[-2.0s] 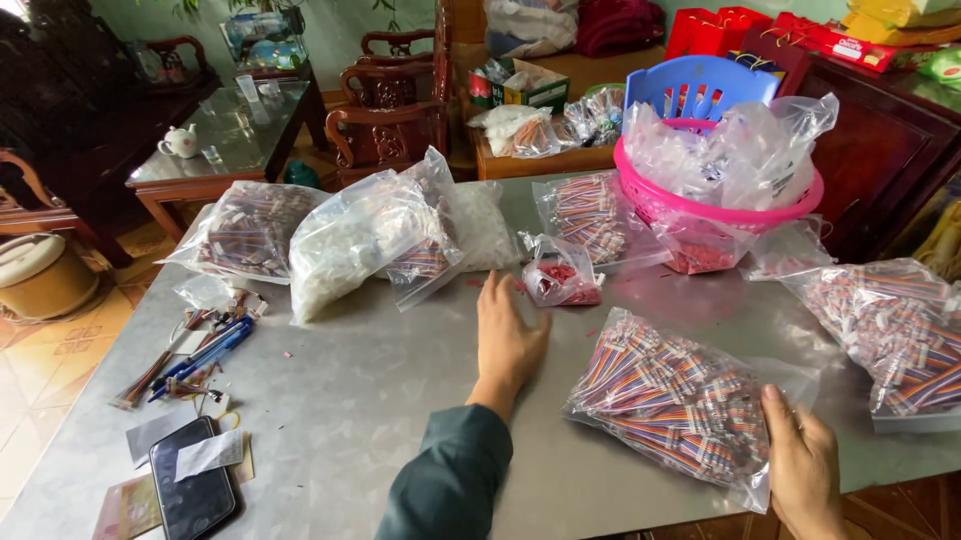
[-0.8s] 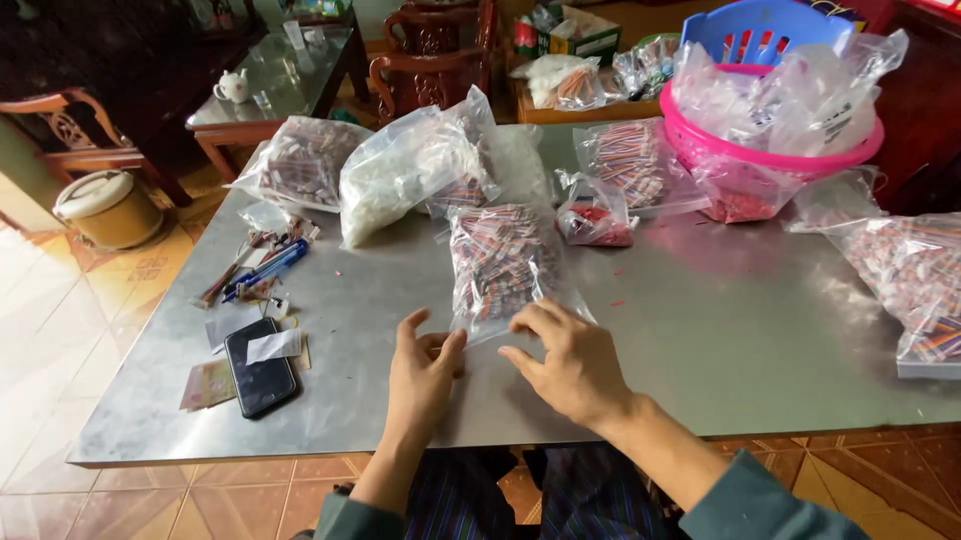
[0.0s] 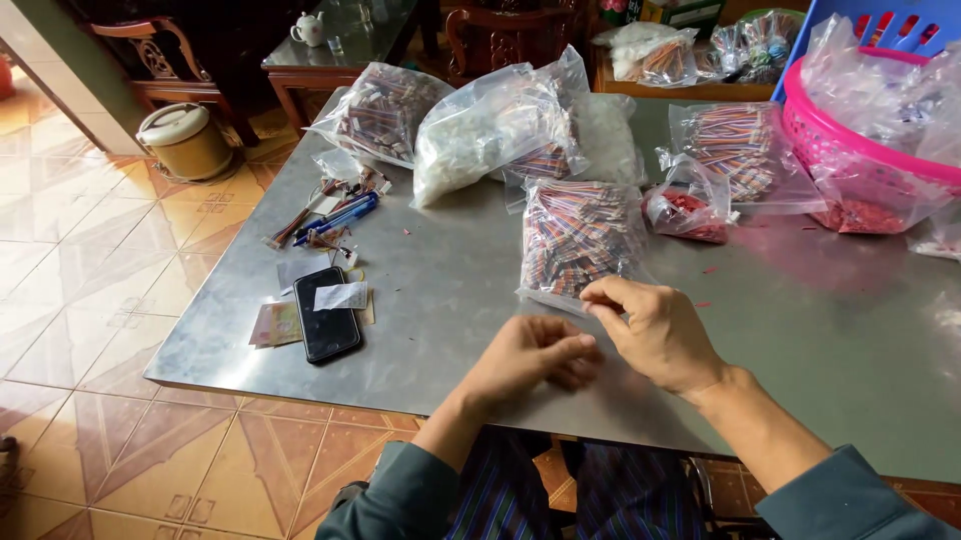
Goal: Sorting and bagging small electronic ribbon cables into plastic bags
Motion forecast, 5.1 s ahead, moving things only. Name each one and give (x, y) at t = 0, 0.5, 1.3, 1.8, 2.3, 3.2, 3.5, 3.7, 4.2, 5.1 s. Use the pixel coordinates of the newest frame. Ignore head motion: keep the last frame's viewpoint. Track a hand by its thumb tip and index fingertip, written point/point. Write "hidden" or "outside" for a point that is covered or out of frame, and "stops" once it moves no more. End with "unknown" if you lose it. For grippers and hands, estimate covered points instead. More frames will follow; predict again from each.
clear zip bag of ribbon cables: (578, 245) (587, 242) (611, 243) (599, 275) (637, 237) (654, 195) (642, 216) (627, 225) (618, 243) (619, 227)
left hand: (598, 341)/(589, 352) (578, 316)/(585, 336) (545, 294)/(523, 330) (590, 195)/(550, 213) (638, 123)/(606, 142) (717, 54)/(682, 68) (695, 47)/(656, 67) (655, 76)/(622, 97) (616, 164)/(625, 121) (555, 177)/(533, 152)
right hand: (593, 309)/(585, 301) (586, 326)/(581, 291) (653, 290)/(663, 288) (674, 301)/(686, 321) (656, 303)/(666, 302) (660, 294)/(668, 292) (664, 296)/(665, 302) (650, 298)/(657, 305) (661, 283)/(672, 296) (600, 319)/(616, 285)

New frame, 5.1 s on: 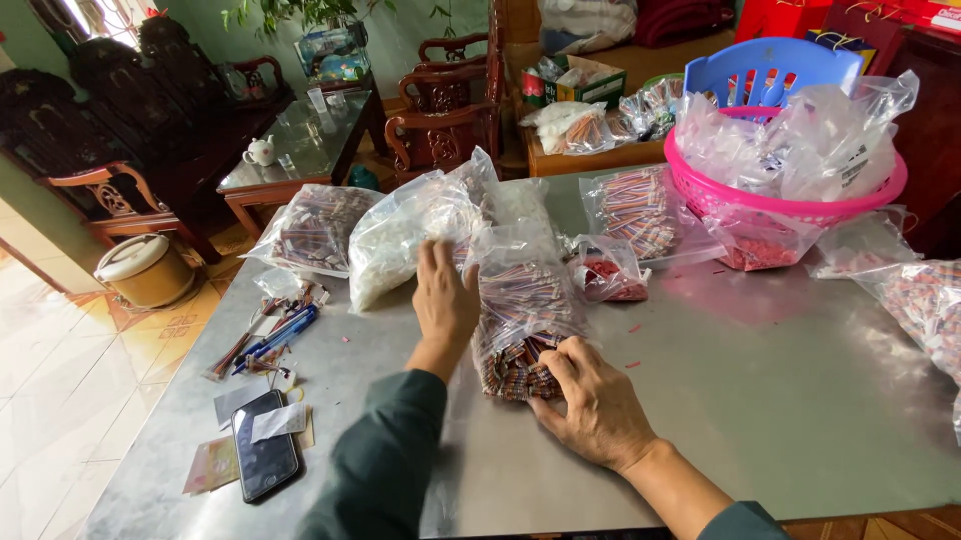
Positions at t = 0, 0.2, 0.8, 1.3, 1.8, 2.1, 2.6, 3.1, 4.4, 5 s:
bag of white connectors: (402, 237) (402, 229) (393, 332) (393, 337) (390, 344) (385, 323) (389, 328) (392, 347) stops
short multicolored ribbon cable: hidden hidden hidden hidden (522, 391) (519, 405) (532, 433) stops
left hand: (476, 265)/(452, 246) (425, 252)/(434, 224) (397, 420)/(403, 362) (418, 411)/(420, 419) (446, 394)/(399, 344) (447, 344)/(410, 298) (453, 383)/(442, 365) (460, 432)/(429, 388) (356, 494)/(292, 448) (348, 513)/(280, 473)
right hand: (534, 399)/(540, 363) (535, 399)/(543, 355) (525, 398)/(548, 344) (532, 347)/(544, 330) (565, 381)/(568, 380) (569, 401)/(577, 401) (564, 391)/(573, 400) (595, 386)/(601, 394) (572, 400)/(576, 408) (581, 378)/(589, 384)

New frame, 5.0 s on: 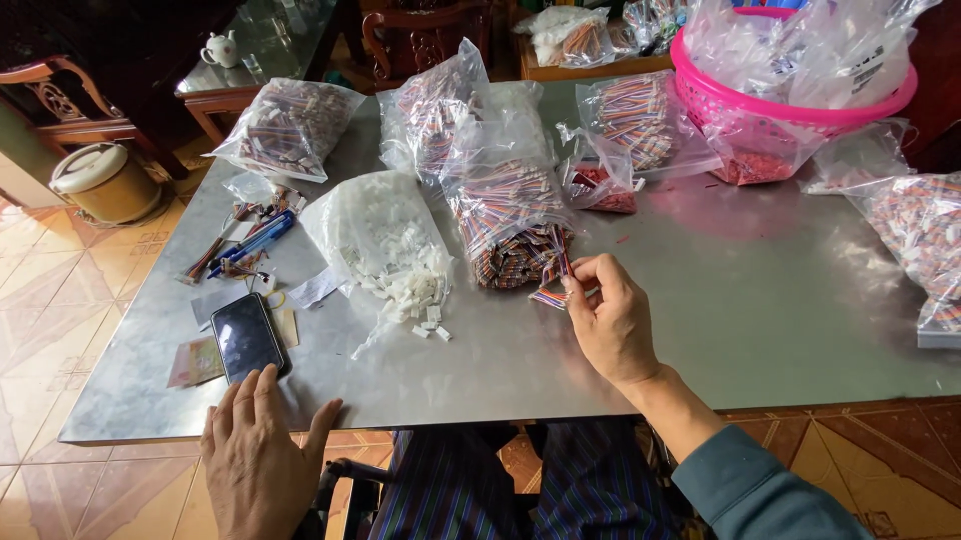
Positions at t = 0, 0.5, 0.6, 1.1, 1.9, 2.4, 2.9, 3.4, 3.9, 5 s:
short multicolored ribbon cable: (563, 258) (541, 262) (542, 255) (626, 233) (573, 255) (536, 308) (543, 302) (528, 321) (536, 343) (537, 391)
left hand: (338, 403)/(268, 368) (517, 342)/(490, 260) (532, 315)/(528, 257) (536, 298)/(541, 297) (345, 402)/(274, 364) (435, 397)/(382, 343) (520, 348)/(514, 316) (530, 354)/(509, 337) (539, 372)/(511, 347) (519, 349)/(512, 359)
right hand: (570, 279)/(577, 285) (547, 285)/(550, 274) (549, 287)/(551, 278) (617, 257)/(614, 255) (567, 280)/(569, 285) (524, 336)/(533, 347) (528, 320)/(532, 330) (519, 337)/(518, 343) (524, 334)/(524, 337) (509, 364)/(527, 383)

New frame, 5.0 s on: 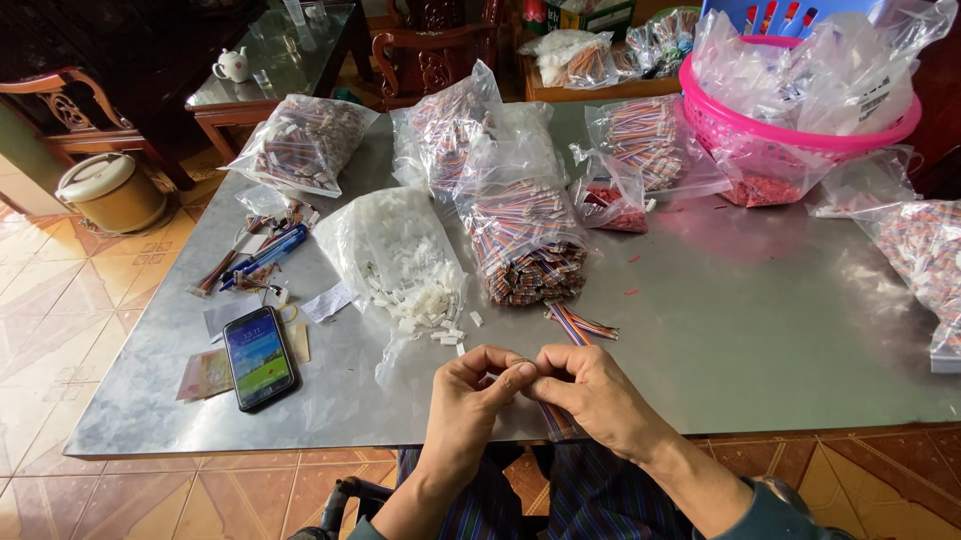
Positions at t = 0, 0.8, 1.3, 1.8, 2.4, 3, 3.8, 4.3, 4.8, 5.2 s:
short multicolored ribbon cable: (550, 408) (527, 376) (571, 317) (564, 310) (535, 304) (573, 330) (535, 348) (539, 348) (543, 355) (548, 358)
small white plastic connector: hidden hidden hidden hidden hidden (497, 338) (515, 338) (517, 343) (523, 351) (527, 355)
left hand: (532, 365)/(525, 375) (508, 359)/(502, 377) (470, 332)/(480, 324) (496, 316)/(496, 317) (488, 350)/(489, 343) (500, 340)/(505, 336) (506, 338)/(520, 325) (509, 341)/(522, 329) (515, 348)/(529, 337) (517, 361)/(530, 339)
right hand: (522, 380)/(540, 399) (512, 374)/(509, 383) (568, 317)/(568, 328) (561, 313)/(559, 319) (502, 279)/(499, 281) (555, 321)/(550, 328) (530, 349)/(526, 363) (533, 348)/(539, 366) (535, 354)/(541, 377) (547, 361)/(559, 381)

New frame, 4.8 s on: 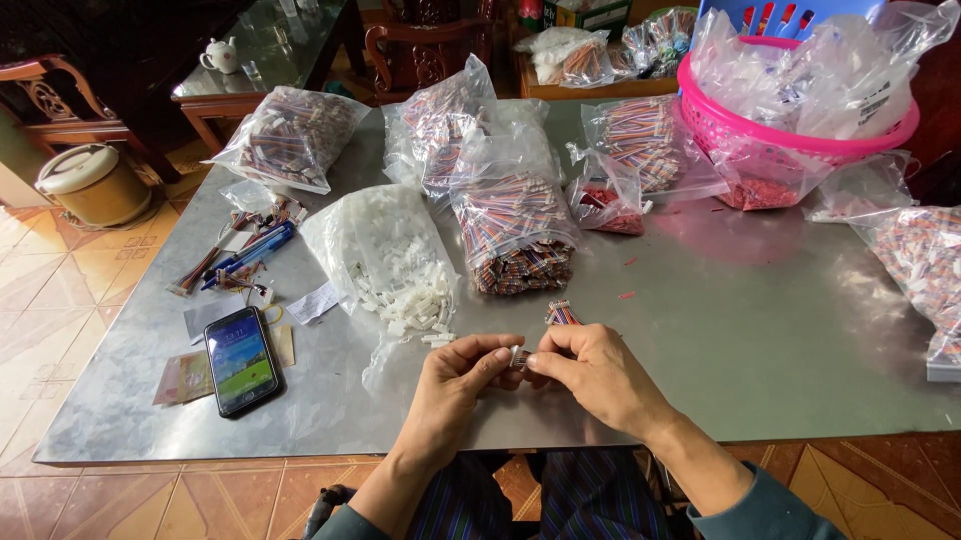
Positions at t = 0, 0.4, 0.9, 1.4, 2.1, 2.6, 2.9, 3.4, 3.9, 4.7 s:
left hand: (509, 352)/(523, 340) (511, 366)/(524, 343) (515, 366)/(528, 351) (508, 360)/(521, 343) (510, 361)/(523, 350) (509, 359)/(521, 342) (507, 360)/(523, 344) (508, 360)/(521, 346) (505, 346)/(512, 365) (500, 347)/(499, 379)
right hand: (529, 359)/(535, 383) (542, 366)/(553, 387) (537, 367)/(545, 381) (530, 356)/(539, 376) (519, 361)/(532, 377) (524, 363)/(536, 375) (521, 367)/(534, 384) (526, 360)/(535, 372) (518, 357)/(518, 371) (512, 370)/(519, 384)

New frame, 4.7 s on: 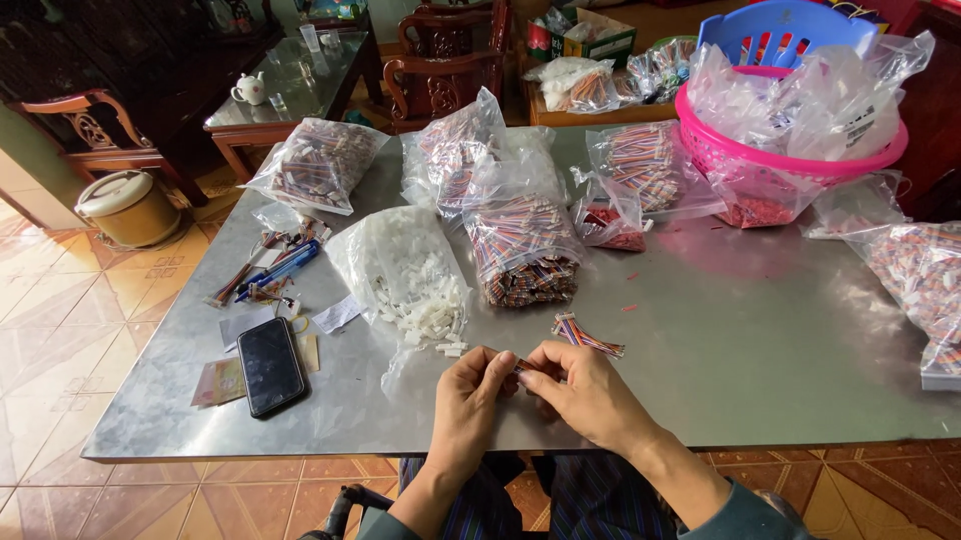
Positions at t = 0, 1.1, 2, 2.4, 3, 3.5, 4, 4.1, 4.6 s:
short multicolored ribbon cable: (532, 370) (698, 311) stops
short multicolored ribbon cable: (571, 332) (579, 335) (534, 363) (544, 384) (550, 389) (543, 412) (546, 412) (550, 411) (538, 398)
left hand: (509, 354)/(508, 384) (532, 375)/(540, 356) (537, 392)/(543, 403) (549, 413)/(550, 427) (543, 411)/(550, 416) (539, 383)/(534, 385) (545, 384)/(531, 389) (545, 380)/(535, 385) (522, 378)/(521, 394)
right hand: (520, 376)/(527, 388) (602, 330)/(614, 344) (529, 386)/(530, 394) (531, 382)/(528, 387) (535, 381)/(534, 385) (524, 396)/(520, 404) (528, 398)/(531, 410) (529, 396)/(533, 409) (527, 386)/(523, 397)

